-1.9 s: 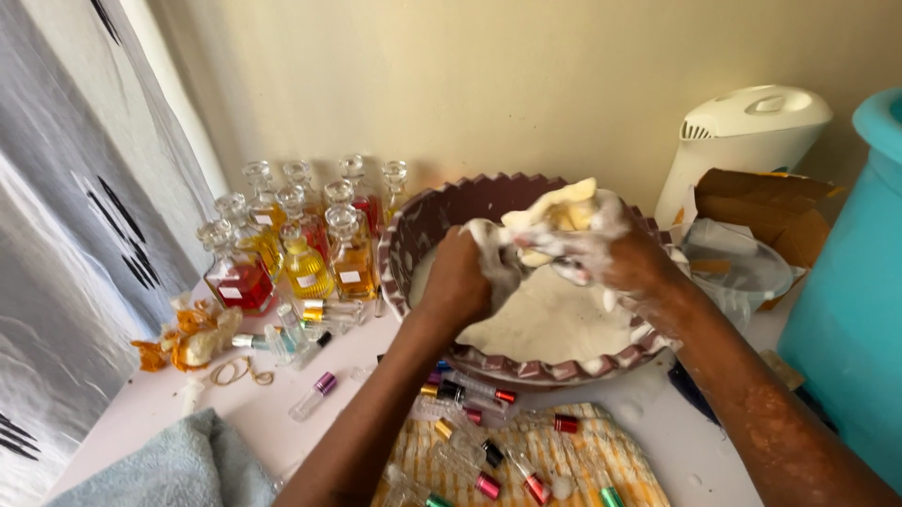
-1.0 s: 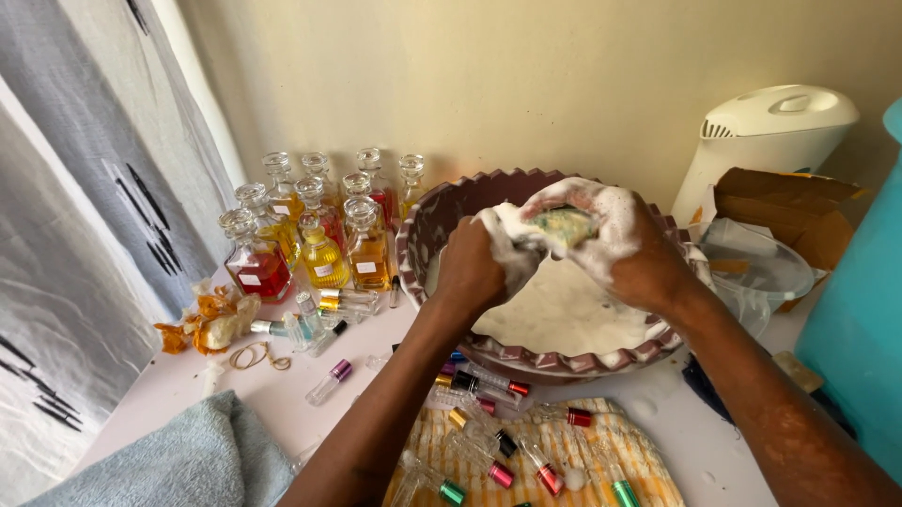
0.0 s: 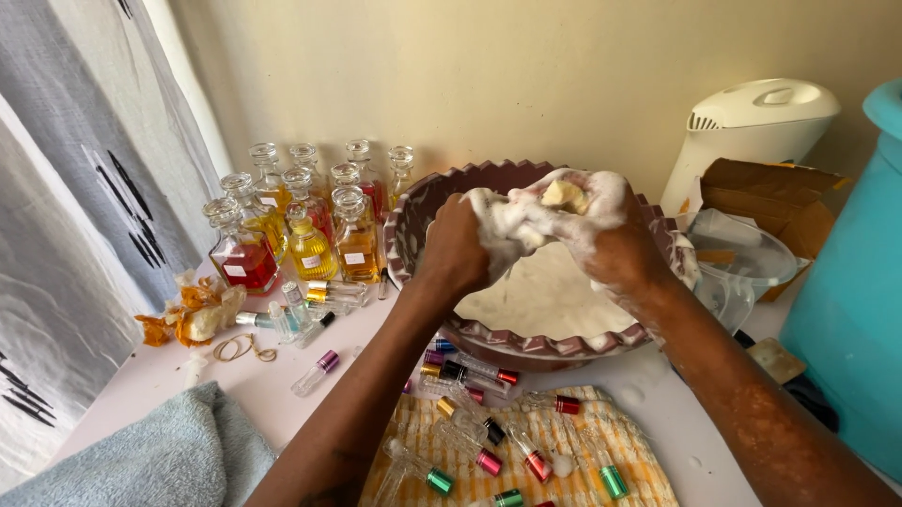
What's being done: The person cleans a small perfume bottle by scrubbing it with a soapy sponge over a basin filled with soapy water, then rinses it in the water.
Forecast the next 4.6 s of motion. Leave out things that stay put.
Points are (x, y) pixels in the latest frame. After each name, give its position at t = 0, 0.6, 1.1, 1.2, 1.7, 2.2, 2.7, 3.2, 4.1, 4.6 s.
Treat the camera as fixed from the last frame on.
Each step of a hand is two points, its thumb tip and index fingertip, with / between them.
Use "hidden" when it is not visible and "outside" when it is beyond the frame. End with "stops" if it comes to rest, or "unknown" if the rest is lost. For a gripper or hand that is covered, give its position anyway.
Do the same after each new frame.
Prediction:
yellow and green sponge: (562, 196) (579, 191) (554, 214) (546, 212) (549, 202) (584, 176) (536, 209) (544, 208) (548, 211) (560, 197)
left hand: (513, 249)/(511, 240) (530, 233)/(519, 242) (522, 233)/(518, 236) (515, 237)/(514, 239) (521, 238)/(515, 237) (517, 246)/(514, 246) (524, 237)/(518, 239) (508, 239)/(516, 238) (516, 234)/(509, 240) (513, 240)/(502, 250)
right hand: (519, 206)/(527, 195) (537, 199)/(548, 182) (523, 217)/(521, 188) (518, 214)/(516, 190) (506, 219)/(514, 178) (535, 182)/(557, 158) (529, 214)/(520, 198) (530, 209)/(527, 188) (522, 219)/(517, 197) (527, 223)/(530, 197)

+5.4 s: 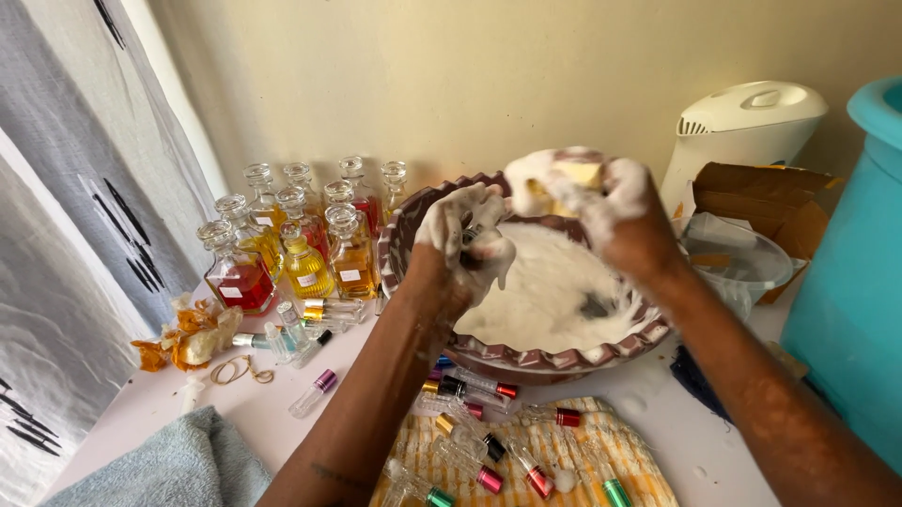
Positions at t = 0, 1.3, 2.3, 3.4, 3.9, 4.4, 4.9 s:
yellow and green sponge: (567, 182) (522, 233) (505, 250) (500, 255) (539, 203) stops
small glass perfume bottle with black cap: (472, 237) (483, 248) (471, 252) hidden (530, 249) (540, 261) (537, 262)
left hand: (494, 174)/(512, 189) (413, 147)/(493, 177) (398, 161)/(479, 183) (426, 164)/(500, 190) (520, 167)/(544, 193) (500, 170)/(556, 217) (504, 167)/(575, 220)
right hand: (555, 194)/(554, 175) (506, 240)/(509, 232) (502, 265)/(486, 252) (503, 254)/(483, 238) (543, 203)/(533, 175) (549, 193)/(544, 175) (526, 195)/(523, 179)

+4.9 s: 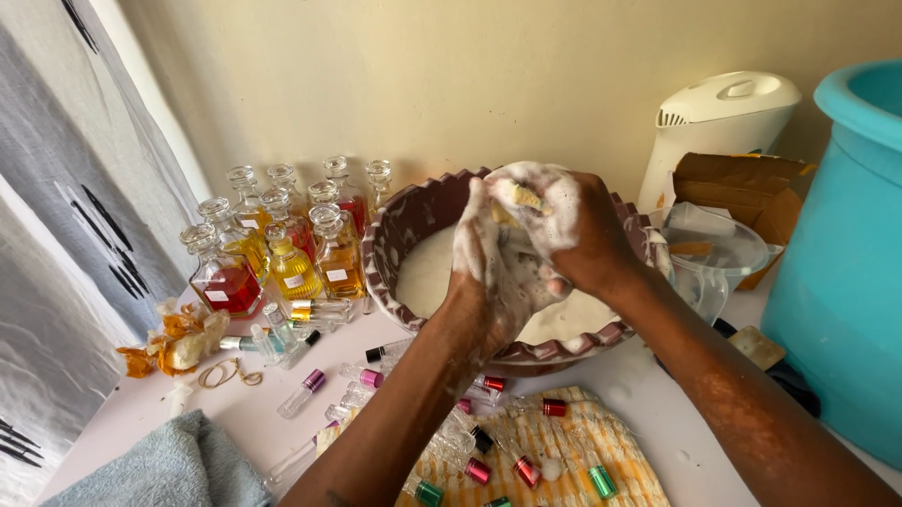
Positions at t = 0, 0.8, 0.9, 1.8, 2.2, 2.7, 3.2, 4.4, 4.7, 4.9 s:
yellow and green sponge: (517, 200) (521, 226) (520, 225) (543, 166) (555, 252) (489, 256) (476, 255) (467, 227) (464, 230) (458, 263)
small glass perfume bottle with black cap: (516, 262) hidden hidden (495, 252) (489, 246) hidden hidden (450, 237) stops
left hand: (479, 168)/(553, 219) (522, 236)/(530, 231) (493, 209)/(522, 219) (423, 183)/(489, 210) (420, 176)/(481, 213) (364, 175)/(433, 191) (374, 162)/(452, 191) (364, 179)/(384, 190) (365, 181)/(390, 186) (354, 183)/(424, 202)
right hand: (502, 195)/(499, 180) (512, 230)/(522, 235) (513, 233)/(522, 234) (538, 170)/(528, 138) (570, 242)/(550, 224) (499, 262)/(447, 246) (469, 261)/(448, 265) (505, 245)/(452, 205) (496, 250)/(436, 201) (477, 288)/(432, 264)

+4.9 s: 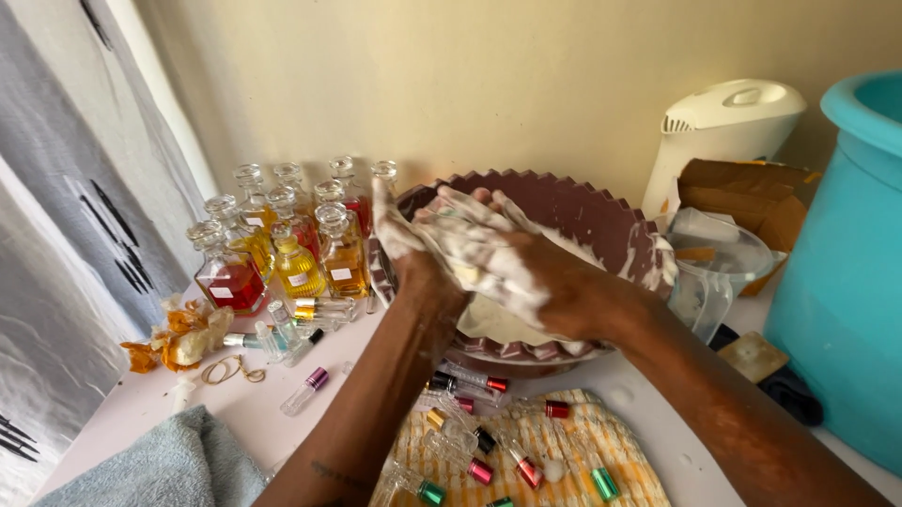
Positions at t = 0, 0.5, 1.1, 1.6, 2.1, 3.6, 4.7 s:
yellow and green sponge: (471, 265) (474, 260) (483, 219) (534, 228) (515, 234) (471, 258) (493, 230)
small glass perfume bottle with black cap: (456, 241) (454, 238) (453, 235) (482, 247) (478, 247) hidden (454, 252)
left hand: (369, 183)/(436, 203) (357, 178)/(433, 201) (360, 185)/(435, 195) (424, 153)/(501, 190) (430, 143)/(498, 175) (388, 173)/(437, 194) (438, 185)/(389, 213)
right hand: (489, 291)/(444, 266) (506, 289)/(435, 220) (514, 261)/(497, 230) (530, 253)/(512, 229) (538, 255)/(500, 230) (533, 288)/(458, 221) (508, 274)/(460, 214)

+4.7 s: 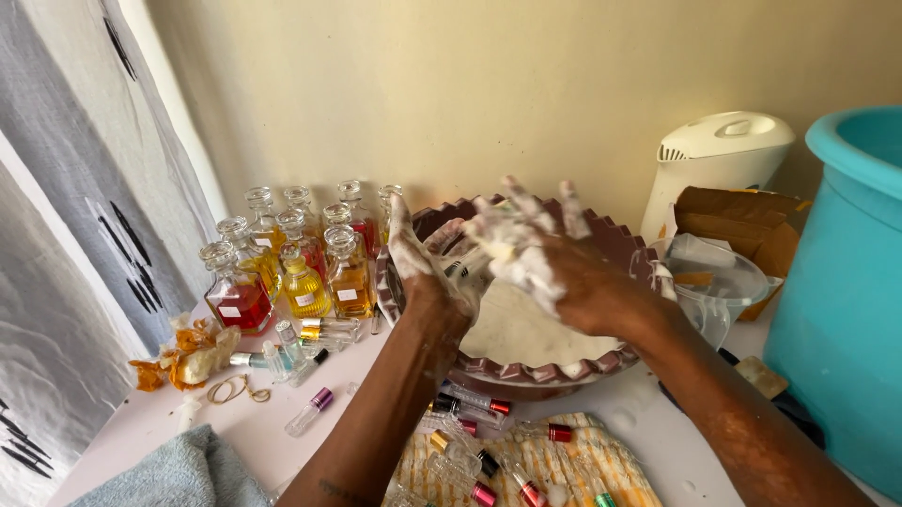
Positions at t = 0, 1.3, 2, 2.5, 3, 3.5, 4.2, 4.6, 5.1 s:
yellow and green sponge: (502, 245) (521, 254) (551, 238) (563, 236) (508, 279) (500, 281) (501, 251) (491, 275) (497, 271)
small glass perfume bottle with black cap: (464, 266) (480, 273) (473, 267) (470, 276) (474, 275) (459, 278) (462, 271) (462, 274) (468, 277)
left hand: (450, 201)/(401, 228) (507, 239)/(493, 241) (509, 271)/(476, 227) (482, 253)/(483, 232) (434, 228)/(474, 230) (415, 220)/(461, 231) (430, 220)/(467, 237) (435, 214)/(444, 218) (419, 212)/(439, 232)
right hand: (515, 287)/(471, 230) (527, 270)/(517, 246) (579, 273)/(577, 264) (579, 257)/(577, 258) (525, 283)/(490, 265) (526, 308)/(494, 296) (525, 289)/(491, 276) (515, 291)/(457, 249) (520, 278)/(460, 238)

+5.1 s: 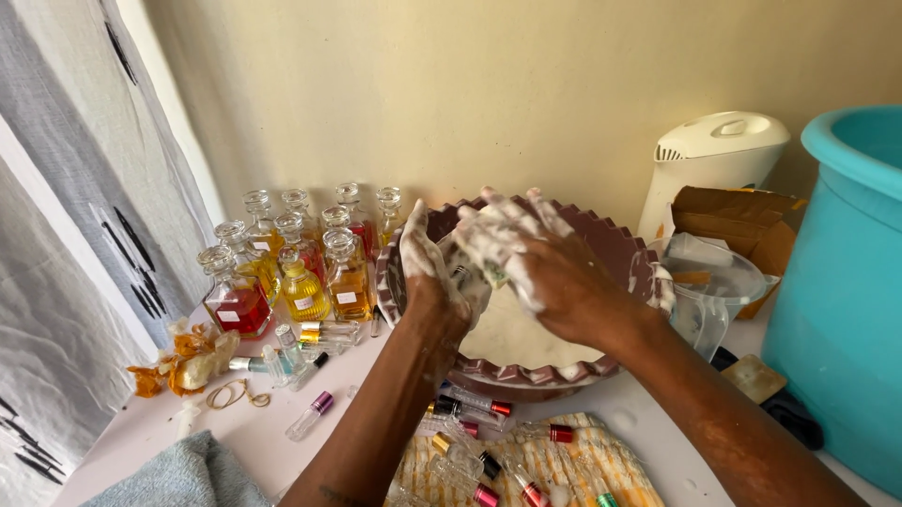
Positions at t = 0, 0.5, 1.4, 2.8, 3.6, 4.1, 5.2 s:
yellow and green sponge: (492, 263) (500, 243) (486, 283) (524, 223) (493, 270) (477, 262) (555, 262)
left hand: (415, 207)/(435, 227) (414, 204)/(459, 220) (399, 197)/(461, 215) (453, 197)/(472, 209) (452, 211)/(483, 219) (416, 218)/(456, 232) (458, 237)/(472, 226)
right hand: (514, 270)/(455, 232) (539, 268)/(478, 208) (505, 305)/(468, 277) (542, 240)/(516, 228) (500, 284)/(479, 278) (511, 287)/(488, 281) (554, 247)/(536, 234)

